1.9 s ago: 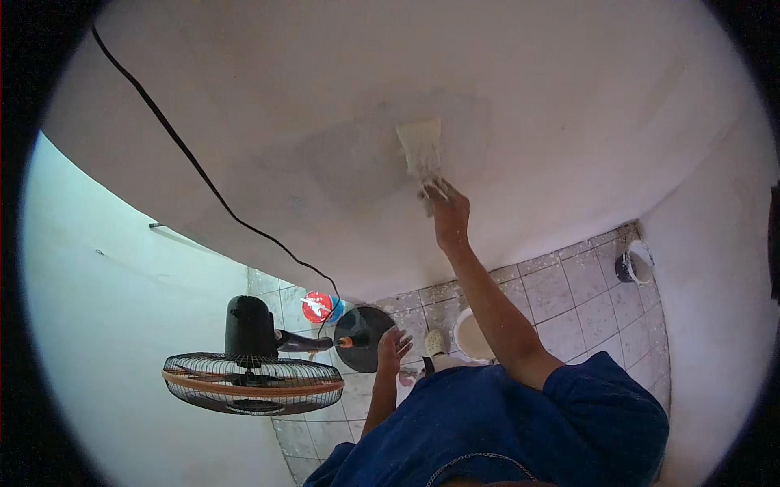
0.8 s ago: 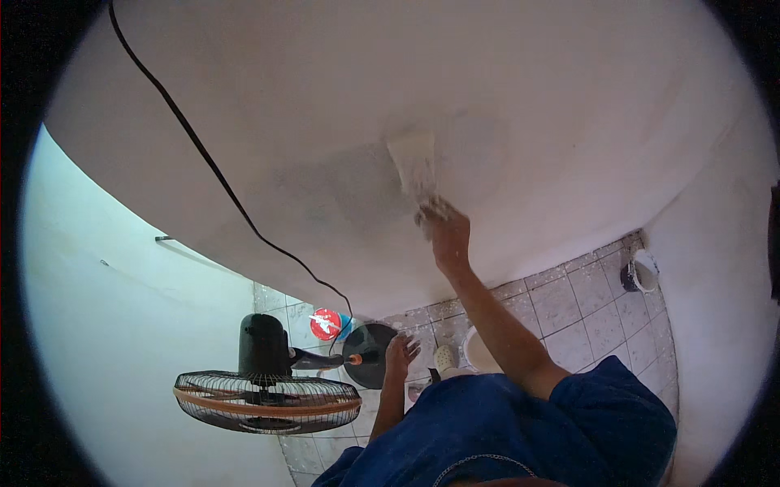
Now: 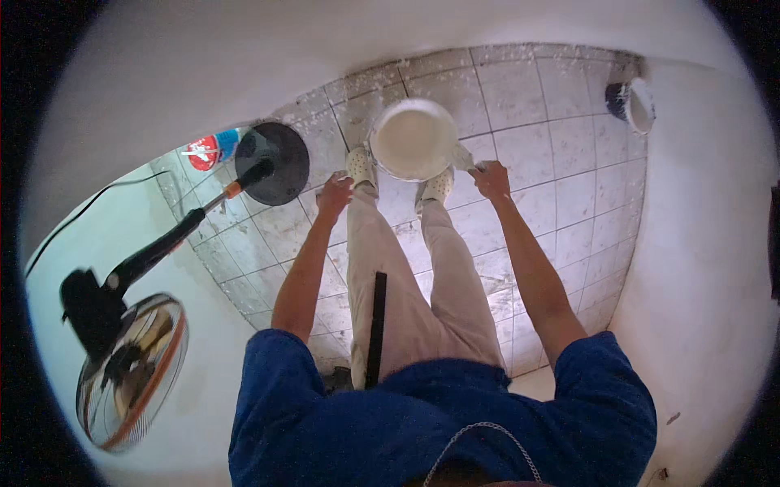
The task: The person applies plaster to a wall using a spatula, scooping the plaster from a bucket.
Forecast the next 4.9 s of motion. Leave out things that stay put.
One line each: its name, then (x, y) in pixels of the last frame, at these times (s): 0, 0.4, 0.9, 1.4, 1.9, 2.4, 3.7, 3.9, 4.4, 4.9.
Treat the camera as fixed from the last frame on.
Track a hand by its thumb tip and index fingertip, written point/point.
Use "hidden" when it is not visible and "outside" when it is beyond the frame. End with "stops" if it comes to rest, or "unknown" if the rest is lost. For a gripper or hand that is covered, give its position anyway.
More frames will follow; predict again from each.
plaster-coated spatula: (464, 159) (460, 150) (455, 142) (463, 147) (471, 153) (513, 121) hidden hidden hidden hidden
white plaster bucket: (414, 140) (413, 135) (446, 127) (454, 126) (456, 128) (461, 137) stops
left hand: (349, 181)/(350, 176) (381, 148)/(362, 151) (429, 152)/(406, 153) (436, 163)/(419, 160) (434, 155)/(413, 155) (363, 198)/(364, 188) (238, 187)/(254, 171) (231, 182)/(246, 163) (225, 174)/(242, 155) (228, 171)/(244, 153)
right hand: (470, 170)/(476, 176) (432, 145)/(433, 145) (464, 155)/(467, 156) (456, 136)/(459, 136) (476, 171)/(481, 169) (513, 142)/(506, 141) unknown

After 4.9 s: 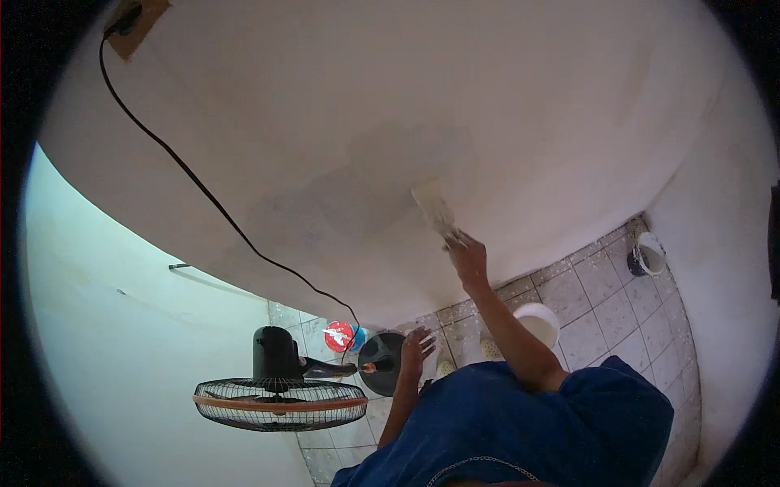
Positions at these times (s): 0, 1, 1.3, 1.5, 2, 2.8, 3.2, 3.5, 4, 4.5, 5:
plaster-coated spatula: (438, 212) (447, 234) (421, 187) (440, 241) (464, 242) (442, 248) (385, 249) (342, 232) (335, 230) (337, 237) (345, 241)
left hand: (418, 331)/(423, 327) (419, 330)/(424, 326) (414, 336)/(418, 333) (413, 340)/(417, 335) (414, 334)/(419, 330) (412, 342)/(417, 338) (418, 347)/(425, 343) (412, 354)/(420, 350) (413, 355)/(420, 352) (413, 357)/(420, 354) (411, 361)/(417, 356)
right hand: (444, 237)/(447, 226) (458, 258)/(456, 253) (431, 221)/(428, 215) (445, 263)/(445, 253) (473, 256)/(469, 251) (452, 266)/(448, 263) (403, 269)/(402, 258) (356, 256)/(359, 245) (346, 257)/(350, 245) (348, 266)/(351, 254) (355, 267)/(359, 255)

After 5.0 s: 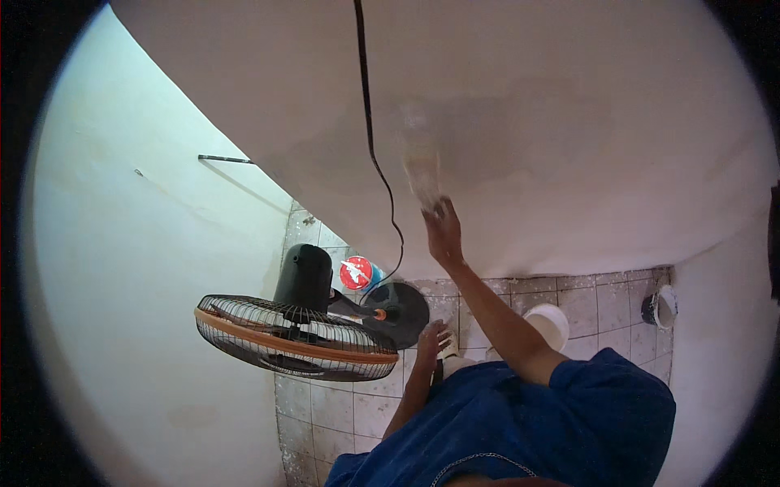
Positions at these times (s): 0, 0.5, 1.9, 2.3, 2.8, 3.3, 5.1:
plaster-coated spatula: (424, 180) (422, 203) (429, 165) (456, 157) (546, 296) (549, 352) (541, 170)
left hand: (437, 324)/(443, 321) (439, 323)/(443, 320) (447, 317)/(450, 315) (444, 319)/(449, 317) (442, 322)/(448, 322) (509, 337)/(507, 340) (459, 313)/(464, 306)
right hand: (426, 210)/(432, 199) (425, 228)/(430, 215) (430, 198)/(438, 186) (457, 190)/(465, 179) (542, 318)/(549, 313) (547, 359)/(549, 360) (545, 201)/(540, 195)

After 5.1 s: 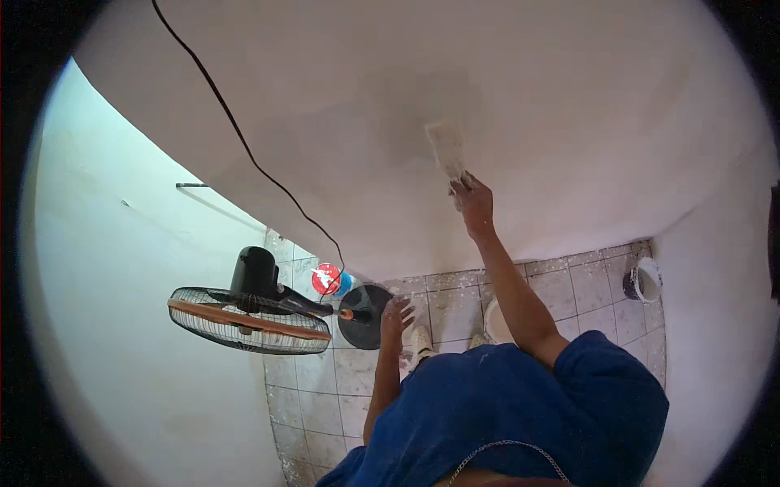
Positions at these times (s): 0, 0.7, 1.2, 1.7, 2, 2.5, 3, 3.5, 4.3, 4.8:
plaster-coated spatula: (450, 156) (446, 153) (458, 146) (455, 135) (453, 202) (410, 203) (371, 196) (523, 310) (527, 283) (525, 299)
left hand: (400, 302)/(407, 296) (390, 295)/(396, 289) (386, 291)/(392, 288) (372, 288)/(378, 285) (373, 293)/(378, 288) (382, 302)/(387, 297) (392, 302)/(398, 297) (405, 310)/(412, 310) (403, 367)/(401, 363) (336, 329)/(333, 320)
right hand: (456, 185)/(454, 180) (445, 186)/(444, 179) (458, 181)/(456, 176) (455, 172)/(453, 169) (453, 221)/(451, 217) (411, 221)/(413, 213) (381, 220)/(384, 213) (518, 329)/(520, 326) (533, 295)/(533, 299) (530, 313)/(530, 314)

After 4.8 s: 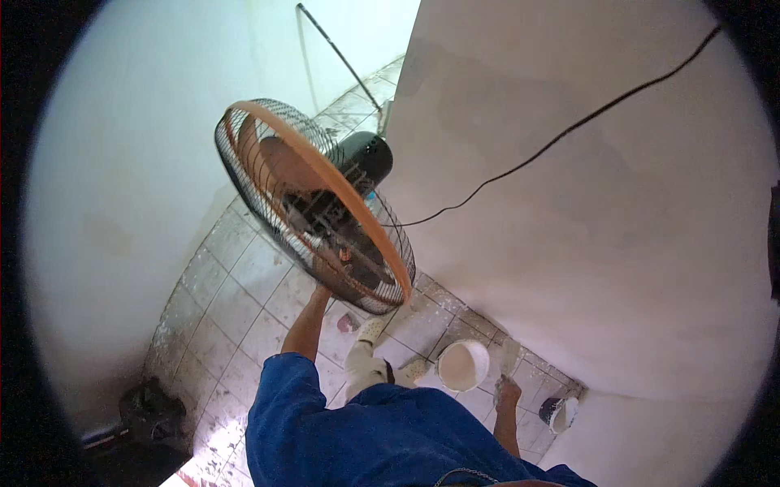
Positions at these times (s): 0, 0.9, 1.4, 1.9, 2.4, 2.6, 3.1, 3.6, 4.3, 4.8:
plaster-coated spatula: (507, 363) (512, 362) (523, 360) (523, 359) (529, 344) (532, 361) (524, 374) (551, 342) (560, 340) (554, 353)
black power cord with plug: (548, 146) (548, 146) (478, 90) (445, 78) (249, 85) hidden hidden hidden hidden hidden
left hand: (336, 260)/(338, 249) (581, 274)/(586, 248) unknown
right hand: (502, 376)/(501, 377) (502, 373)/(498, 375) (513, 368)/(510, 370) (513, 370)/(511, 371) (520, 357)/(516, 361) (524, 373)/(520, 376) (520, 384)/(518, 381) (539, 358)/(536, 355) (548, 357)/(544, 355) (541, 366)/(537, 366)

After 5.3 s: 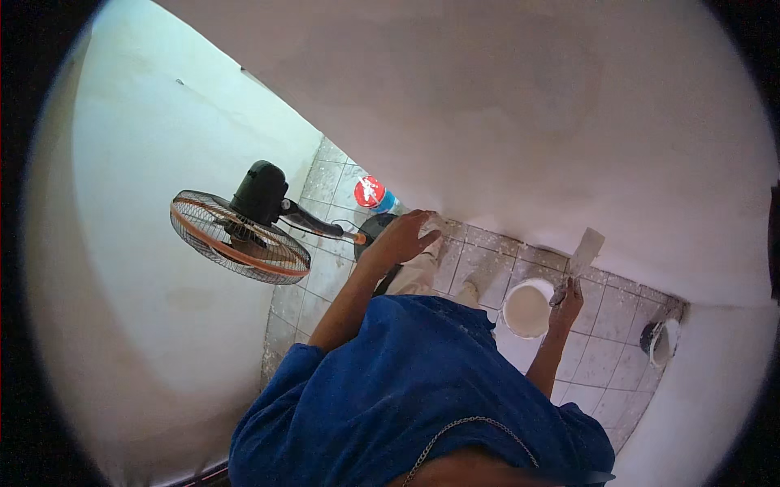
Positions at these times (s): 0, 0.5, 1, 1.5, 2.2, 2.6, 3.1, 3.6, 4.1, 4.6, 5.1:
plaster-coated spatula: (581, 258) (581, 274) (577, 279) (534, 328) (521, 313) (516, 310) (512, 318) (505, 317) (519, 298) (450, 212) (334, 150)
white plaster bucket: (530, 308) (530, 308) (530, 308) (530, 308) (530, 308) (529, 302) (514, 292) (500, 288) stops
left hand: (440, 233)/(433, 214) (459, 228)/(455, 209) (445, 231)/(440, 215) (448, 265)/(451, 254) (496, 303)/(493, 297) (505, 304)/(501, 302) (484, 282)/(479, 282) (457, 291)/(455, 288) (428, 283)/(431, 286) (367, 244)/(379, 242) (325, 222)/(336, 217)
right hand: (569, 279)/(567, 275) (565, 293)/(565, 289) (562, 301)/(562, 294) (522, 344)/(523, 341) (527, 325)/(528, 325) (522, 321)/(524, 322) (509, 331)/(514, 330) (502, 330)/(507, 329) (516, 313)/(513, 315) (435, 237)/(440, 227) (336, 174)/(339, 166)

